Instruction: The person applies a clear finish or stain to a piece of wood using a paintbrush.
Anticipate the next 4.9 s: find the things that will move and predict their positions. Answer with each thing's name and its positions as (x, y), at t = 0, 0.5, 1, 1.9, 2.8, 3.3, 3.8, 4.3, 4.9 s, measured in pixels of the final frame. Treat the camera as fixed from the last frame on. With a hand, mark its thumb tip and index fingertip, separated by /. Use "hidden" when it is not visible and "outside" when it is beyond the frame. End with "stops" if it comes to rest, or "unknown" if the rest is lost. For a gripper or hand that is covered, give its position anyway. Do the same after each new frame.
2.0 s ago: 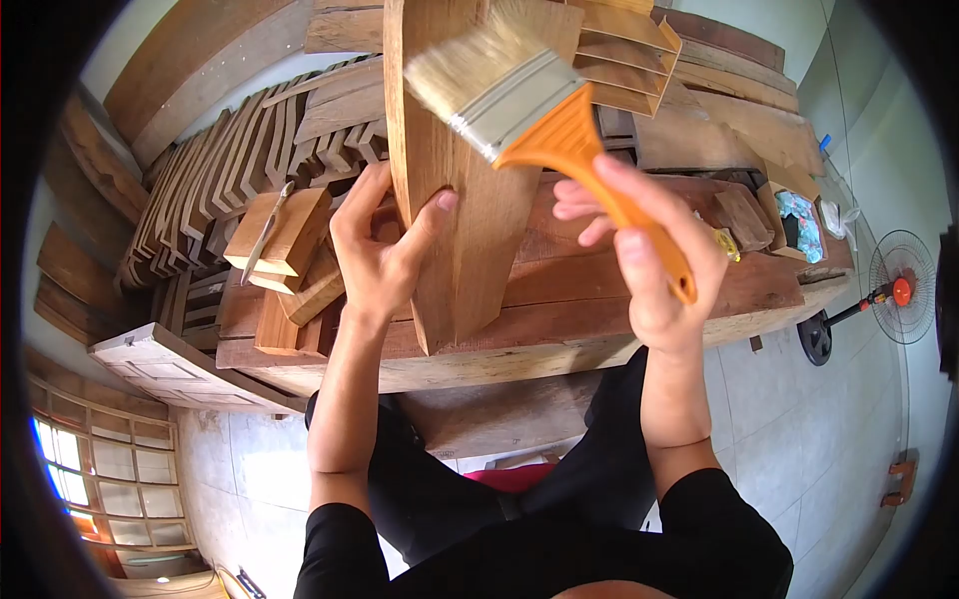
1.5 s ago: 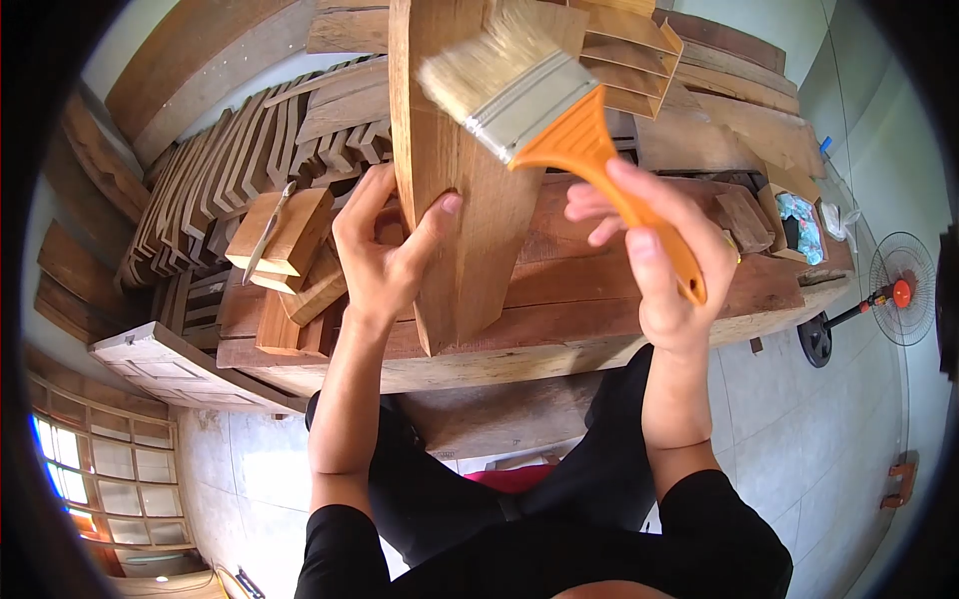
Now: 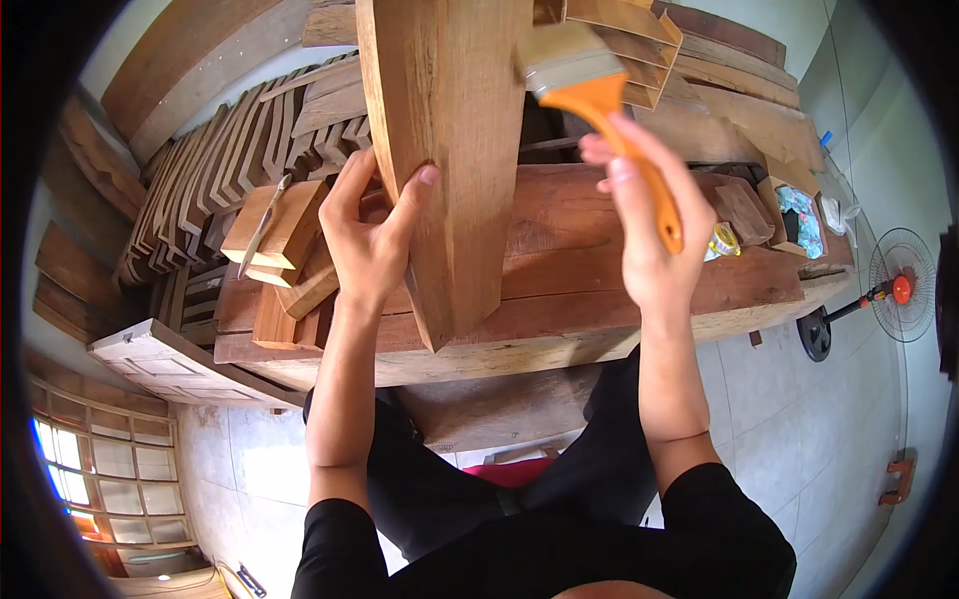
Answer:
orange-handled paintbrush: (589, 97) (544, 126) (500, 166) (454, 210) (478, 208) (533, 179) (465, 249) (476, 229) (496, 227)
joined wooden workpiece: (447, 157) (444, 167) (433, 170) (411, 181) (421, 181) (423, 176) (414, 188) stops
left hand: (429, 172)/(410, 150) (420, 171)/(402, 148) (407, 163)/(392, 141) (379, 162)/(366, 139) (393, 162)/(381, 140) (391, 159)/(382, 143) (378, 159)/(366, 142) (361, 159)/(353, 144) (377, 154)/(359, 138)
right hand: (605, 175)/(599, 124) (595, 179)/(580, 129) (563, 219)/(530, 183) (510, 260)/(477, 239) (528, 268)/(506, 261) (552, 238)/(538, 225) (517, 276)/(501, 269) (521, 252)/(504, 253) (510, 253)/(513, 250)

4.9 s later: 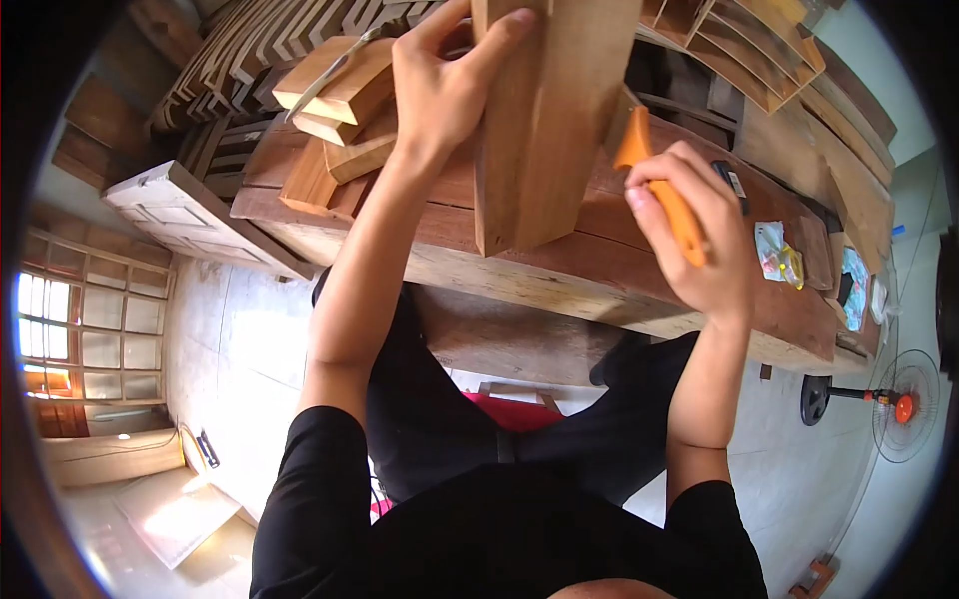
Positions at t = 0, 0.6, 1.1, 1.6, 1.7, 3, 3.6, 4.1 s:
orange-handled paintbrush: (637, 150) (701, 144) (649, 187) (673, 157) (600, 203) (630, 182) (586, 215) (619, 196)
joined wooden workpiece: (547, 75) (569, 81) (569, 91) (563, 91) (560, 88) (535, 98) (530, 99) (525, 106)
left hand: (529, 15)/outside (541, 20)/outside (545, 23)/(532, 5) (529, 24)/(512, 8) (527, 22)/(512, 6) (493, 13)/outside (488, 10)/outside (482, 8)/outside
right hand: (643, 184)/(646, 183) (709, 188)/(704, 175) (695, 227)/(684, 212) (695, 204)/(684, 192) (654, 252)/(641, 241) (657, 219)/(646, 210) (612, 255)/(604, 253) (637, 231)/(631, 223)

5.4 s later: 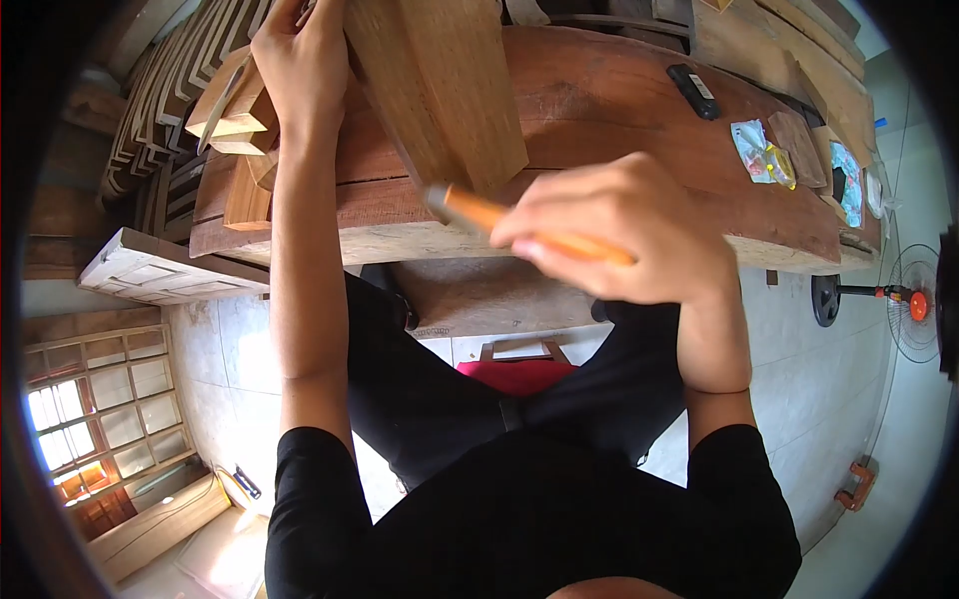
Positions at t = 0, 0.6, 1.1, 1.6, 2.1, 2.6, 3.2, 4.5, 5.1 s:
orange-handled paintbrush: (482, 213) (495, 186) (484, 133) (547, 88) outside hidden hidden hidden hidden
joined wooden workpiece: (435, 52) (436, 50) (438, 31) outside outside outside outside outside outside
right hand: (535, 236)/(517, 224) (550, 221)/(527, 211) (553, 187)/(521, 176) (624, 162)/(597, 137) (716, 86)/(669, 32) unknown

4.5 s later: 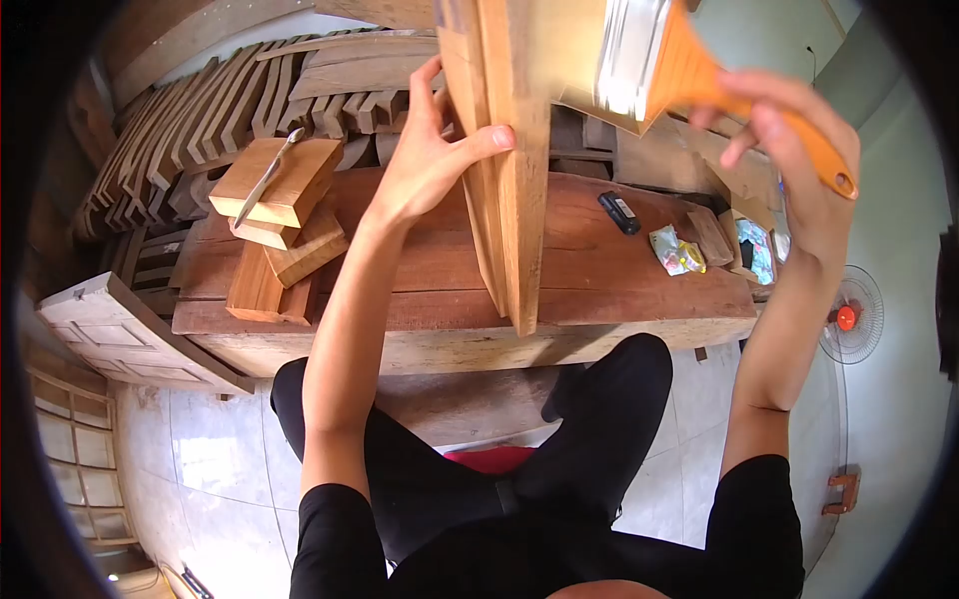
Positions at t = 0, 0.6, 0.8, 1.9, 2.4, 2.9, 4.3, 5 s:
orange-handled paintbrush: (683, 72) (707, 154) (724, 143) (737, 164) (650, 166) (646, 185) (621, 231) (624, 210)
joined wooden workpiece: (502, 127) (544, 135) (546, 127) (577, 133) (516, 130) (484, 133) hidden (460, 150)
left hand: (520, 136)/(442, 58) (579, 166)/(451, 58) (571, 164)/(451, 61) (598, 177)/(483, 69) (547, 142)/(433, 74) (512, 117)/(394, 67) unknown
right hand: (760, 104)/(716, 72) (761, 179)/(726, 147) (766, 184)/(731, 146) (787, 205)/(755, 177) (707, 190)/(671, 175) (705, 165)/(664, 157) (664, 222)/(642, 219) (668, 223)/(649, 211)

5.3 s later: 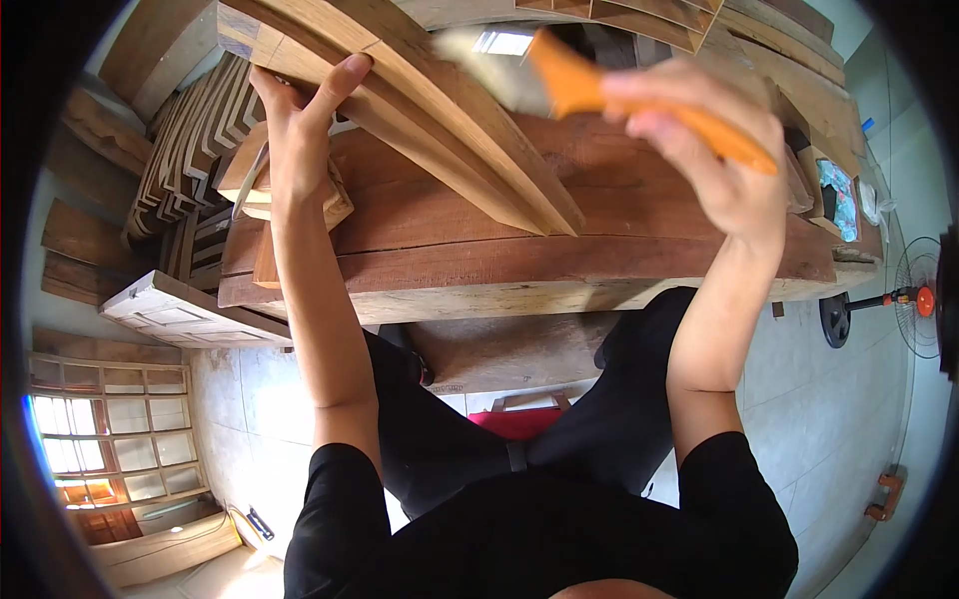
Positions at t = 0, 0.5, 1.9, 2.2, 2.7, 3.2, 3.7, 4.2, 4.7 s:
orange-handled paintbrush: (569, 79) (574, 58) (628, 97) (625, 106) (587, 109) (606, 166) (608, 134) (615, 144) (633, 192)
joined wooden workpiece: (402, 97) (410, 98) (409, 109) (408, 106) (420, 109) (422, 111) (426, 116) (422, 123) (435, 138)
left hand: (359, 57)/(294, 44) (376, 59)/(300, 28) (338, 68)/(276, 47) (333, 64)/(270, 51) (335, 57)/(272, 54) (347, 48)/(271, 32) (343, 45)/(271, 42) (336, 47)/(271, 53) (332, 53)/(268, 55)
right hand: (642, 119)/(613, 92) (660, 82)/(631, 60) (674, 125)/(663, 101) (684, 140)/(663, 110) (651, 136)/(627, 105) (673, 171)/(647, 152) (661, 145)/(643, 116) (661, 146)/(645, 127) (680, 186)/(658, 174)

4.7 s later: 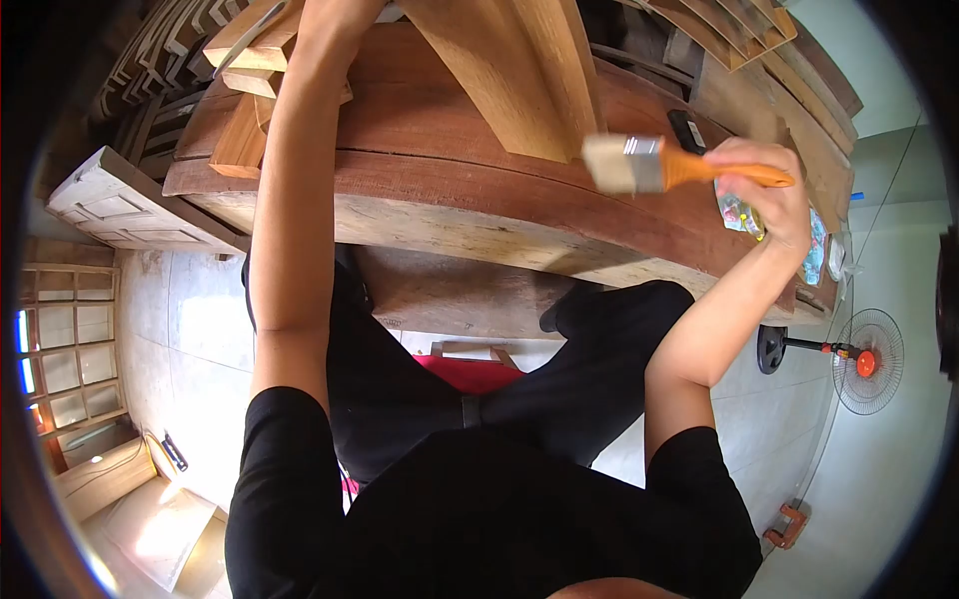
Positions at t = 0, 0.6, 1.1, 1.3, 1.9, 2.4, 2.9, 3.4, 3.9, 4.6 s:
orange-handled paintbrush: (679, 166) (670, 142) (775, 31) (817, 53) (847, 70) (765, 51) (728, 48) (706, 25) (695, 31) (651, 68)
joined wooden workpiece: (506, 37) (510, 3) outside outside outside outside outside outside outside outside
right hand: (725, 178)/(708, 159) (720, 165)/(707, 143) (813, 118)/(818, 80) (859, 151)/(855, 99) (868, 169)/(872, 131) (799, 125)/(820, 99) (755, 113)/(769, 82) (730, 90)/(739, 58) (725, 88)/(729, 56) (673, 95)/(672, 78)

